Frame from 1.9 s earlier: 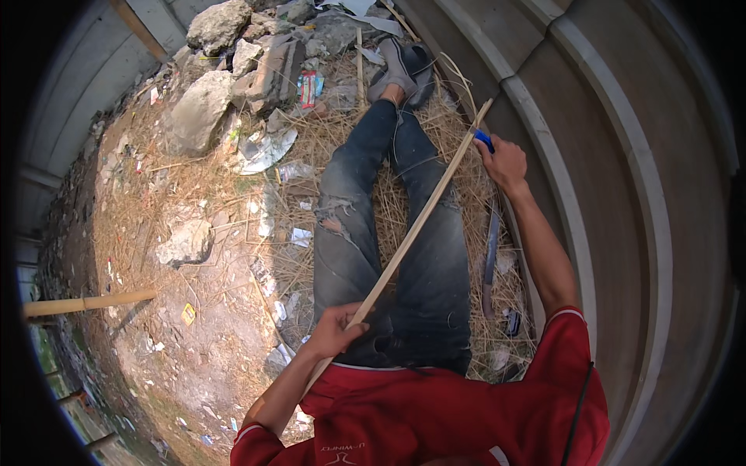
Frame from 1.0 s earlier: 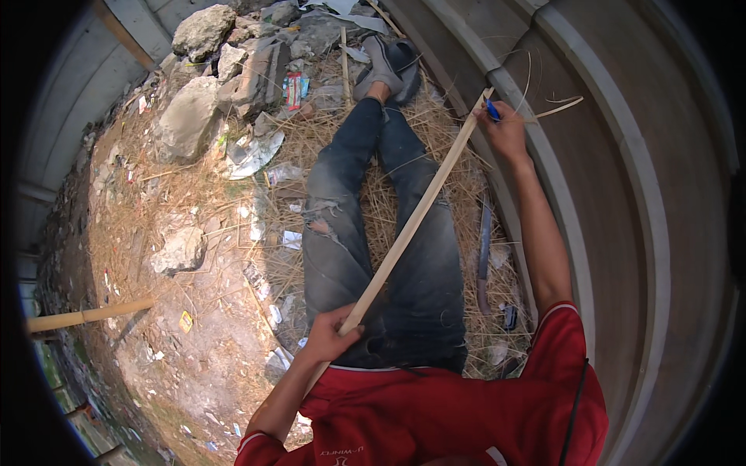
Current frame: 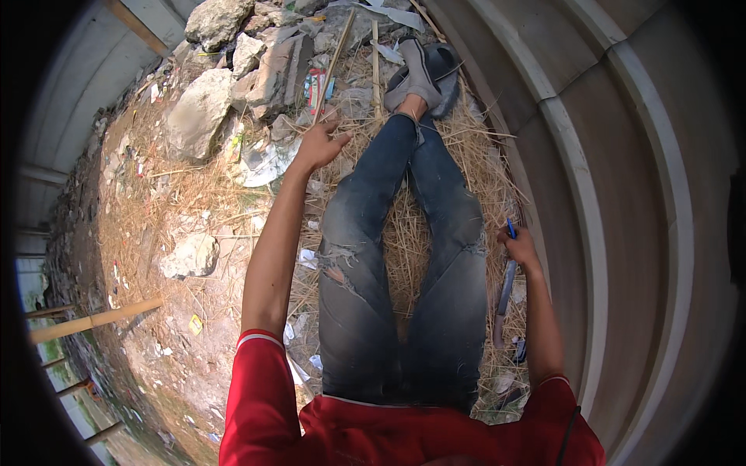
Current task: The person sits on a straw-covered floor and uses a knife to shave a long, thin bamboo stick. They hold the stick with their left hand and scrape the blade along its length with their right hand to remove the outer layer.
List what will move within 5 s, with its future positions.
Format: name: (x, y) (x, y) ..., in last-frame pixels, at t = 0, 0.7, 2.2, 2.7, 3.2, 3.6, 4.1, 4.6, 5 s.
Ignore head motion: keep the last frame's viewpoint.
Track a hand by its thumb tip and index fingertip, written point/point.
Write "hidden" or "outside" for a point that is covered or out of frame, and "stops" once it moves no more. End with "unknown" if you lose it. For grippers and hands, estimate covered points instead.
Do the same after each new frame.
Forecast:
thin shaved bamboo strip: (330, 76) (336, 122) stops
bamboo strip with nodes: (427, 19) (427, 19) (446, 49) (437, 41) (444, 27) (554, 110) (601, 374) (571, 270) (409, 255)
blue utility knife: (511, 230) hidden (495, 226) stops
left hand: (350, 135)/(334, 126) (365, 140)/(371, 129) (349, 160)/(347, 145) (349, 158)/(348, 144) (353, 152)/(345, 134) (445, 106)/(434, 105) (514, 144)/(519, 140) (454, 112)/(496, 141) (251, 122)/(334, 137)
right hand: (498, 233)/(501, 236) (481, 277)/(486, 273) (466, 94)/(462, 94) (464, 86)/(465, 83) (520, 104)/(519, 104) (617, 216)/(611, 205) (554, 381)/(548, 370) (494, 327)/(495, 305) (483, 333)/(486, 331)

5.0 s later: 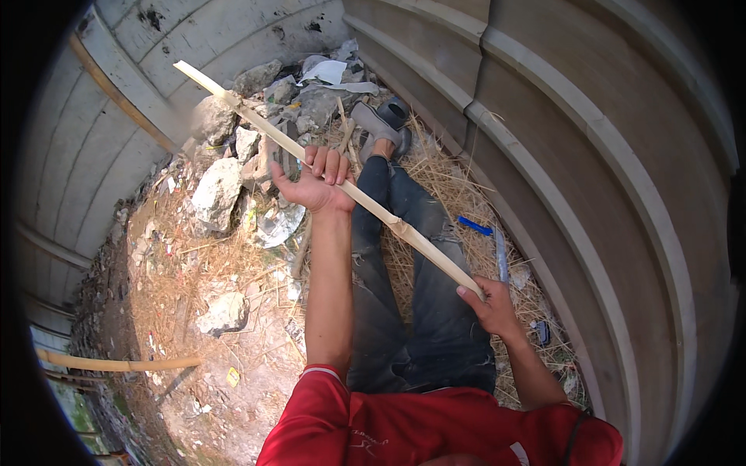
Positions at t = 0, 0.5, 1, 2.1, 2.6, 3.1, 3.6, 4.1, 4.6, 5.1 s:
bamboo strip with nodes: (332, 177) (328, 176) (318, 169) (465, 137) (469, 149) (480, 157) (474, 156) (486, 164) (495, 167) (493, 163)
machete: (501, 256) (501, 256) (500, 269) (564, 204) (565, 213) (597, 214) (524, 234) (490, 259) (490, 266) (492, 258)
left hand: (265, 162)/(308, 162) (258, 159)/(306, 159) (241, 154)/(301, 162) (448, 132)/(469, 160) (459, 149)/(474, 173) (469, 154)/(481, 177) (461, 150)/(474, 172) (475, 154)/(490, 175) stops
right hand: (462, 287)/(471, 292) (456, 281)/(464, 276) (507, 292)/(518, 285) (564, 258)/(548, 261) (557, 271)/(535, 281) (561, 274)/(534, 282) (543, 273)/(522, 290) (508, 294)/(491, 317) (511, 296)/(500, 310) (510, 298)/(499, 312)

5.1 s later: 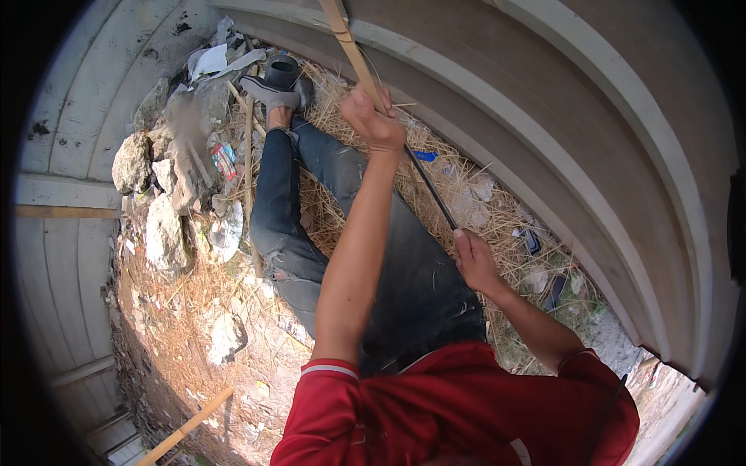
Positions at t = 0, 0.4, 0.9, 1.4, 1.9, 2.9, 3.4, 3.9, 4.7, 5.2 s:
bamboo strip with nodes: (373, 91) (340, 98) (334, 98) (334, 101) (325, 103) (236, 98) (228, 98) (233, 96) (243, 102) (242, 95)
machete: (432, 190) (484, 123) (435, 187) (425, 194) (418, 184) (434, 163) (439, 141) (426, 181) (430, 216) (436, 222)
left hand: (347, 93)/(381, 105) (316, 100)/(355, 114) (349, 97)/(348, 124) (368, 109)/(354, 128) (355, 116)/(346, 130) (119, 61)/(170, 76) (124, 73)/(174, 83) (127, 64)/(177, 80) (136, 59)/(175, 72) (142, 53)/(177, 70)
right hand: (468, 233)/(461, 249) (502, 190)/(481, 212) (462, 231)/(461, 255) (455, 223)/(459, 249) (455, 230)/(456, 250) (466, 233)/(461, 257) (464, 223)/(461, 246) (461, 232)/(464, 250) (453, 242)/(458, 255) (457, 251)/(463, 264)

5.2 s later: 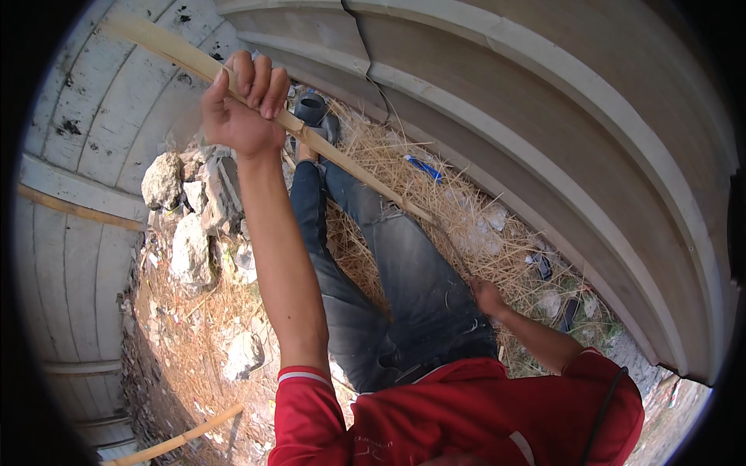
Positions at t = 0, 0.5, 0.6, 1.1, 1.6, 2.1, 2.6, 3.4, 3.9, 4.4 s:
bamboo strip with nodes: (291, 123) (286, 129) (273, 131) (282, 73) (295, 72) (293, 66) (293, 67) (255, 57) (254, 73) (250, 138)
machete: (452, 250) (443, 221) (439, 213) (559, 42) (636, 47) (635, 47) (604, 43) (478, 130) (453, 203) (490, 226)
left hand: (214, 78)/(239, 97) (172, 78)/(218, 32) (127, 77)/(174, 20) (105, 17)/outside (115, 27)/outside (121, 40)/outside (116, 28)/outside (89, 52)/outside (126, 16)/outside (120, 57)/(119, 53)
right hand: (471, 277)/(478, 290) (469, 259)/(473, 274) (465, 253)/(468, 270) (562, 145)/(512, 144) (650, 141)/(596, 170) (641, 127)/(588, 161) (605, 129)/(564, 175) (536, 162)/(527, 204) (492, 236)/(490, 260) (502, 262)/(511, 256)

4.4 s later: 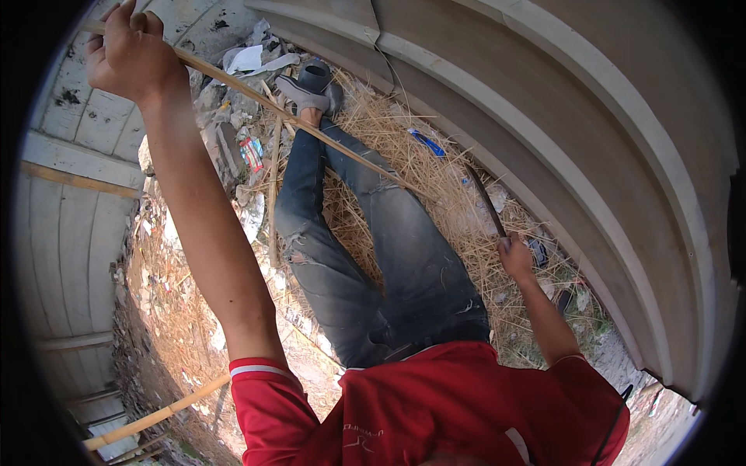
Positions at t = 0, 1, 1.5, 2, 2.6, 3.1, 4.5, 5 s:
bamboo strip with nodes: (251, 93) (278, 179) stops
left hand: (124, 9)/(123, 7) (293, 176)/(295, 172) (296, 177)/(299, 177) (293, 179)/(296, 179) (298, 182)/(298, 175) (297, 185)/(297, 177) (302, 184)/(302, 174) (303, 182)/(304, 178)
right hand: (499, 245)/(508, 240) (455, 265)/(453, 259) (463, 257)/(461, 251) (465, 270)/(459, 265) (492, 255)/(490, 251) (519, 234)/(520, 229) (484, 227)/(485, 224) (476, 247)/(475, 241)

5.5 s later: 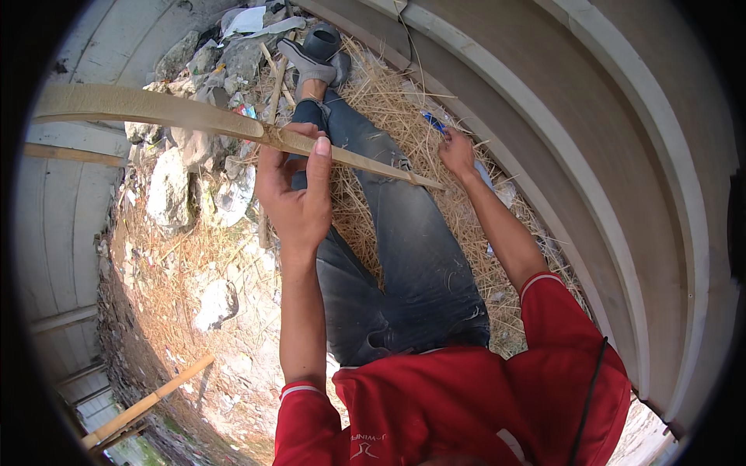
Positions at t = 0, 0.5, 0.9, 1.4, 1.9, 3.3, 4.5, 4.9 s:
bamboo strip with nodes: (286, 140) (264, 242) (279, 234) (289, 217) (327, 243) (305, 161) (315, 231) (320, 237)
blue utility knife: (436, 125) (439, 145) (450, 140) (477, 174) (420, 218) (458, 89) (331, 255) (331, 258)
left hand: (312, 143)/(303, 130) (172, 303)/(175, 288) (252, 265)/(253, 257) (264, 283)/(270, 270) (308, 275)/(315, 263) (325, 265)/(322, 263) (308, 246)/(326, 234) (312, 251)/(329, 241)
right hand: (446, 145)/(445, 132) (444, 153)/(447, 146) (458, 147)/(463, 143) (477, 175)/(478, 169) (422, 199)/(422, 204) (461, 96)/(466, 81) (340, 252)/(358, 242) (335, 259)/(359, 243)

